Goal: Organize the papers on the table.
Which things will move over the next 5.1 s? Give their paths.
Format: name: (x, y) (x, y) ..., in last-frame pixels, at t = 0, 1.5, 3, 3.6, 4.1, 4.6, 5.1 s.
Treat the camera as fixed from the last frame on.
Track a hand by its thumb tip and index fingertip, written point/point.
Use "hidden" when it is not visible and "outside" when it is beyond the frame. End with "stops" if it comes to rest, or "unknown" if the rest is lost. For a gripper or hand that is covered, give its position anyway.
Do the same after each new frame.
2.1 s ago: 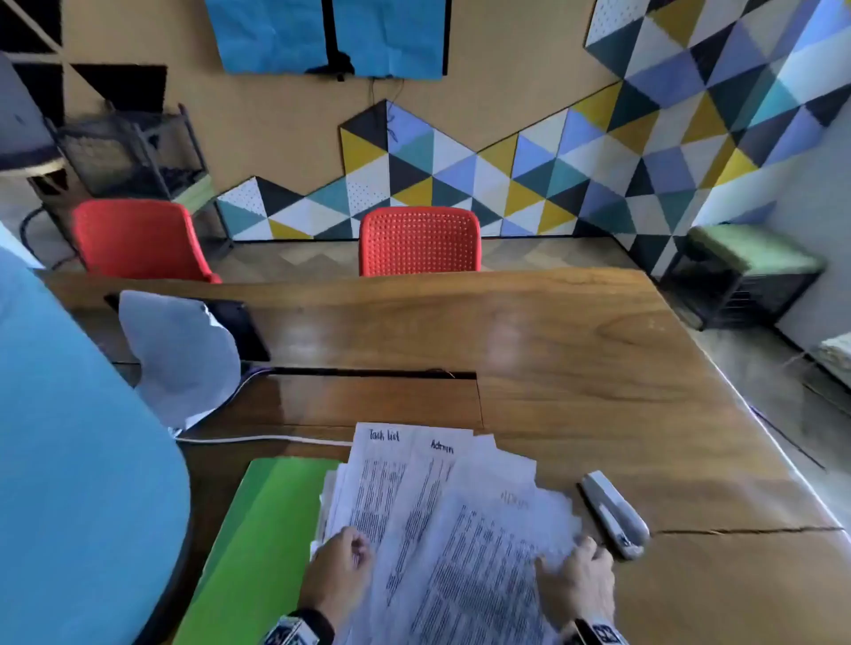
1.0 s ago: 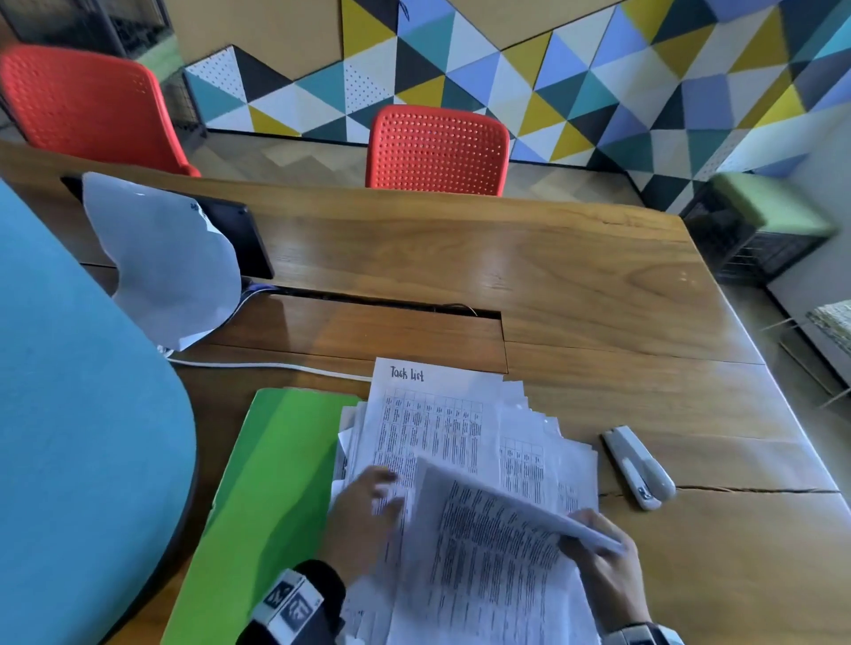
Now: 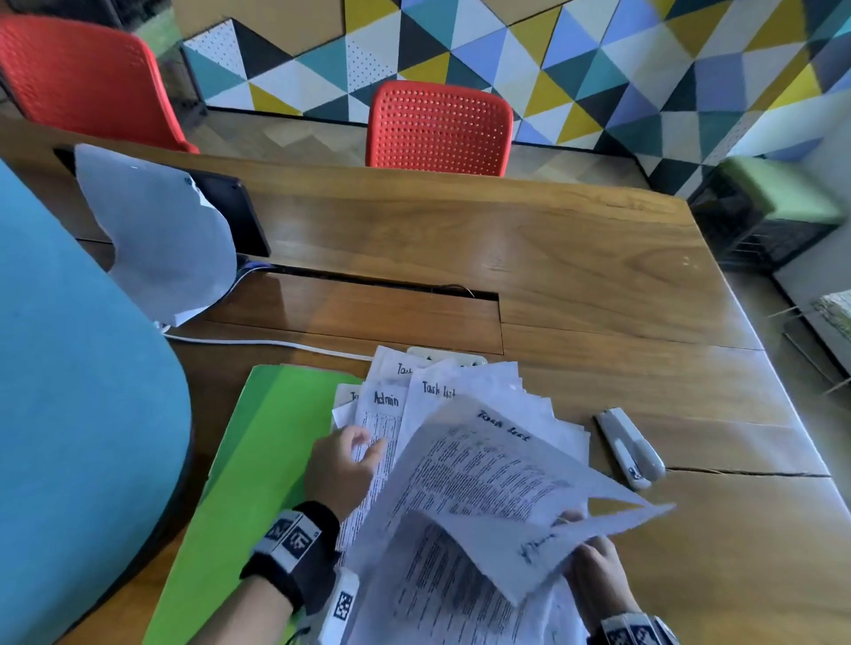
stack of printed white papers: (472, 532) (486, 502) (460, 532) (480, 536) (487, 537) (476, 526) (497, 527)
left hand: (382, 439)/(372, 435) (452, 469)/(449, 469) (391, 456)/(394, 454) (370, 490)/(359, 488) (433, 481)/(451, 477) (365, 453)/(352, 432) (468, 481)/(463, 438)
right hand: (543, 538)/(544, 531) (534, 526)/(559, 506) (520, 533)/(519, 504) (565, 524)/(560, 510) (534, 509)/(542, 467) (527, 512)/(528, 482) (542, 481)/(545, 473)

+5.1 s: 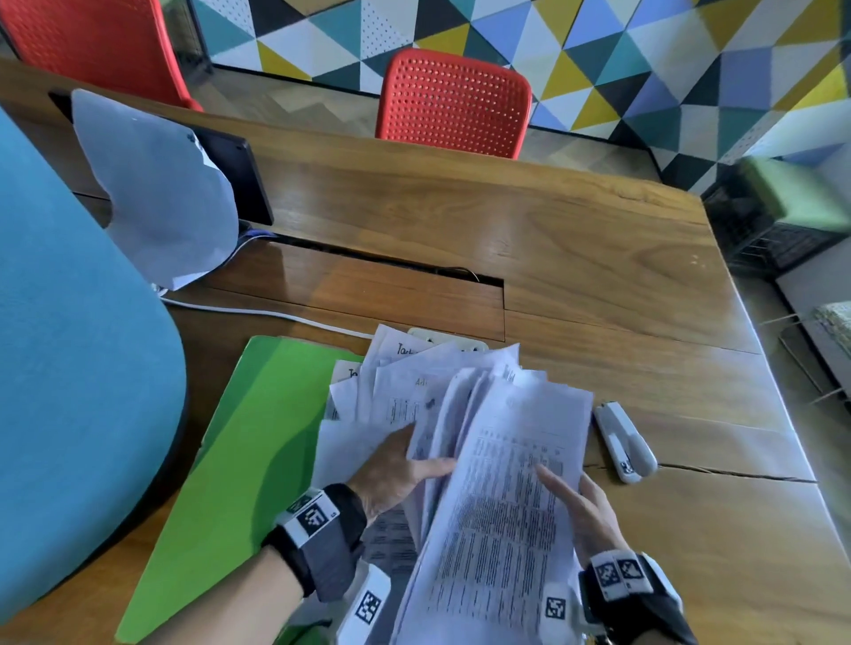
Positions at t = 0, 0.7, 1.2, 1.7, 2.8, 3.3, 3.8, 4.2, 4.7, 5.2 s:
stack of printed white papers: (489, 512) (490, 536) (503, 508) (496, 520) (480, 526) (476, 518) (467, 512) (459, 501) (458, 505) (453, 509)
left hand: (465, 465)/(462, 423) (439, 376)/(458, 381) (394, 426)/(376, 440) (449, 466)/(425, 448) (384, 461)/(374, 433) (407, 476)/(396, 493) (391, 421)/(373, 435) (373, 444)/(382, 457) (409, 454)/(375, 436) (411, 461)/(413, 478)
right hand: (536, 470)/(539, 461) (559, 516)/(551, 491) unknown

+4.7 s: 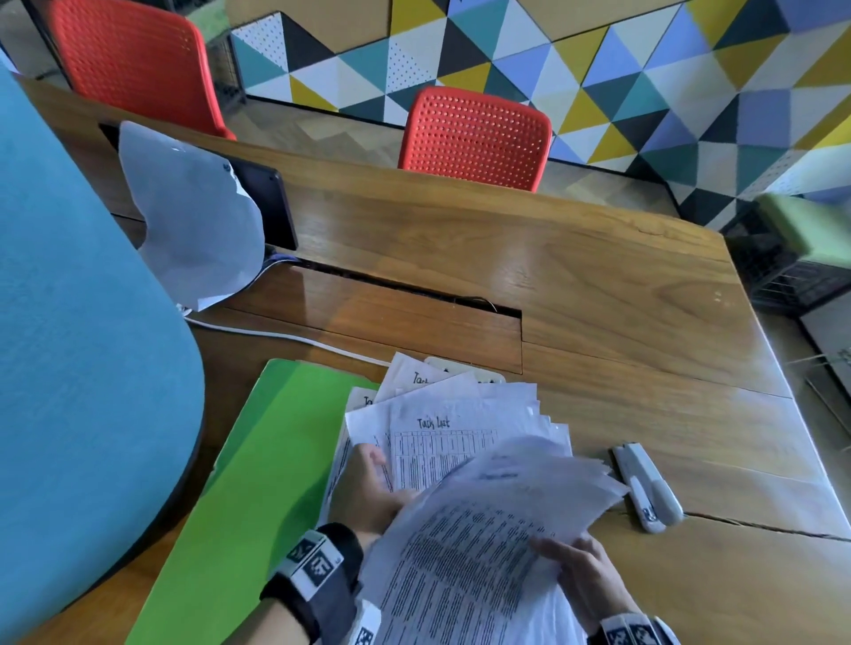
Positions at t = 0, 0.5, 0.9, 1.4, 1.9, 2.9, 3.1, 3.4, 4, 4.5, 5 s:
stack of printed white papers: (472, 548) (467, 552) (469, 548) (473, 556) (479, 572) (581, 562) (577, 573) (551, 579) (563, 623) (512, 578) (506, 544)
left hand: (423, 490)/(388, 468) (425, 498)/(427, 517) (372, 448)/(347, 436) (429, 448)/(426, 438) (463, 538)/(469, 507) (422, 507)/(393, 487) (442, 519)/(430, 485) (466, 521)/(460, 502) (467, 532)/(440, 519) (411, 447)/(395, 479) (598, 586)/(581, 561)
right hand: (524, 561)/(521, 515) (532, 548)/(540, 502) (538, 556)/(536, 523) (549, 561)/(547, 514) (567, 540)/(582, 500) (673, 571)/(675, 569) (662, 603)/(668, 597) (617, 639)/(616, 627) outside (598, 568)/(596, 569) (660, 538)/(584, 525)

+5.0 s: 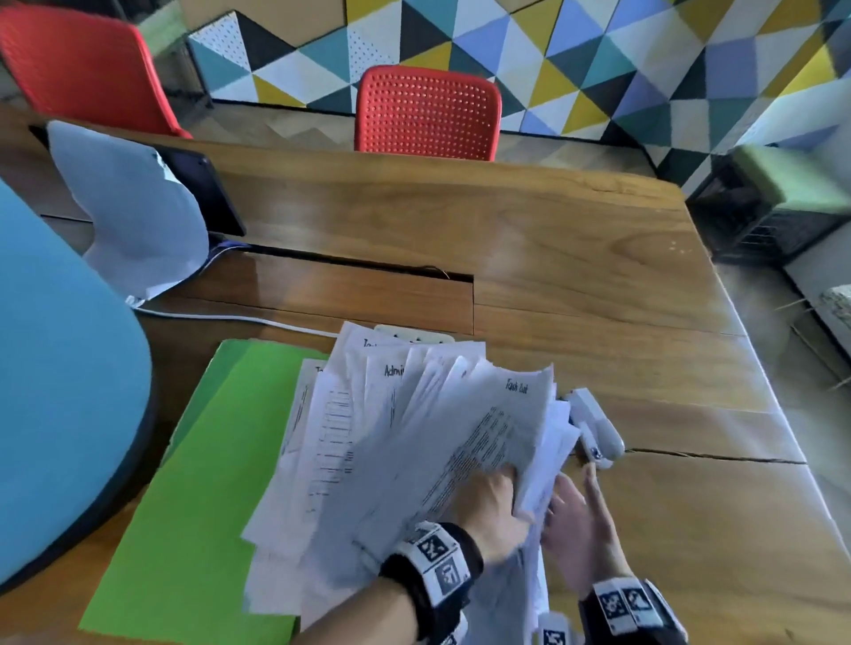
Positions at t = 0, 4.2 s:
stack of printed white papers: (445, 485) (486, 471)
left hand: (529, 513)/(516, 495) (371, 443)/(364, 410)
right hand: (580, 461)/(524, 464) (550, 463)/(548, 454)

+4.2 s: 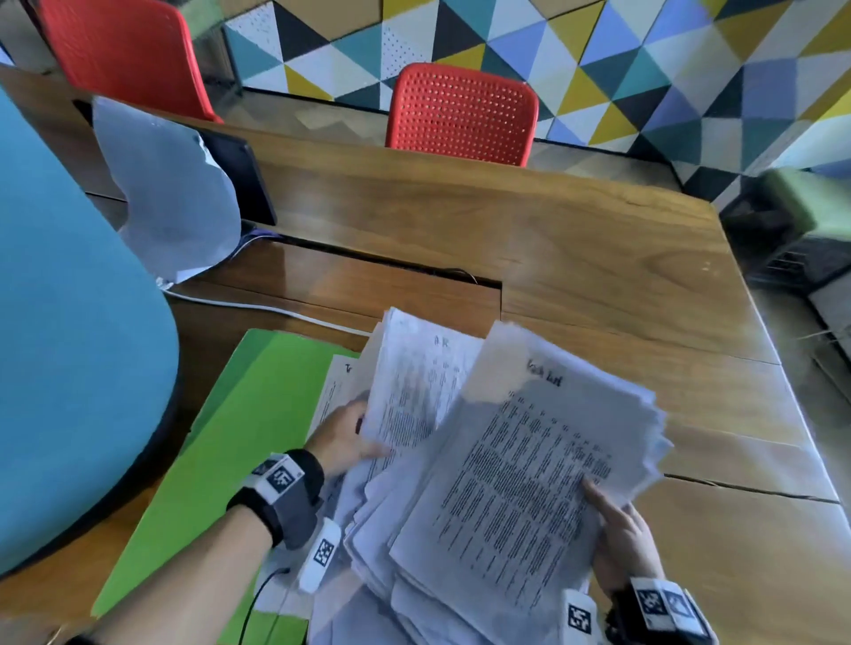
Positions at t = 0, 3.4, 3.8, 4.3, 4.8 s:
stack of printed white papers: (512, 485) (484, 508) (492, 476) (465, 489) (506, 501)
left hand: (396, 447)/(389, 412) (340, 381)/(317, 403) (560, 584)/(550, 500) (406, 434)/(387, 418) (484, 500)/(480, 462)
right hand: (579, 483)/(577, 473) (557, 489)/(548, 488) (594, 471)/(559, 450) (538, 503)/(539, 491) (560, 491)/(544, 476)

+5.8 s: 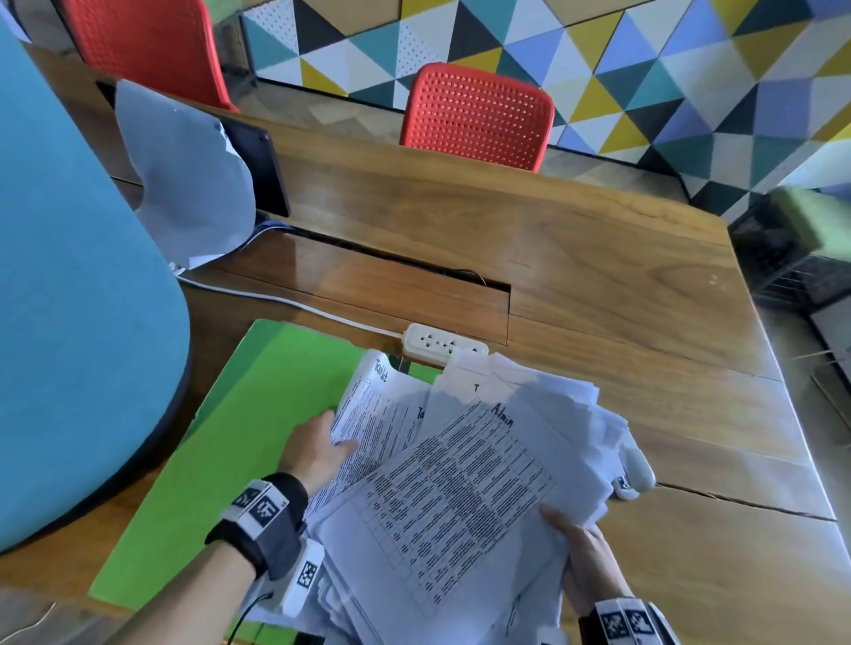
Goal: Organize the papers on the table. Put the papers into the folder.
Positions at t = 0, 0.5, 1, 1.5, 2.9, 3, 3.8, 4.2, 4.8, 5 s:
stack of printed white papers: (465, 505) (512, 496) (565, 485) (473, 487) (577, 383) (565, 405) (553, 360) (510, 406) (532, 411) (555, 403)
left hand: (359, 437)/(330, 410) (383, 446)/(371, 437) (410, 453)/(411, 467) (444, 462)/(401, 430) (501, 377)/(472, 330) (501, 395)/(486, 348) (393, 342)/(400, 323) (435, 374)/(422, 360) (447, 367)/(443, 354) (460, 358)/(454, 352)

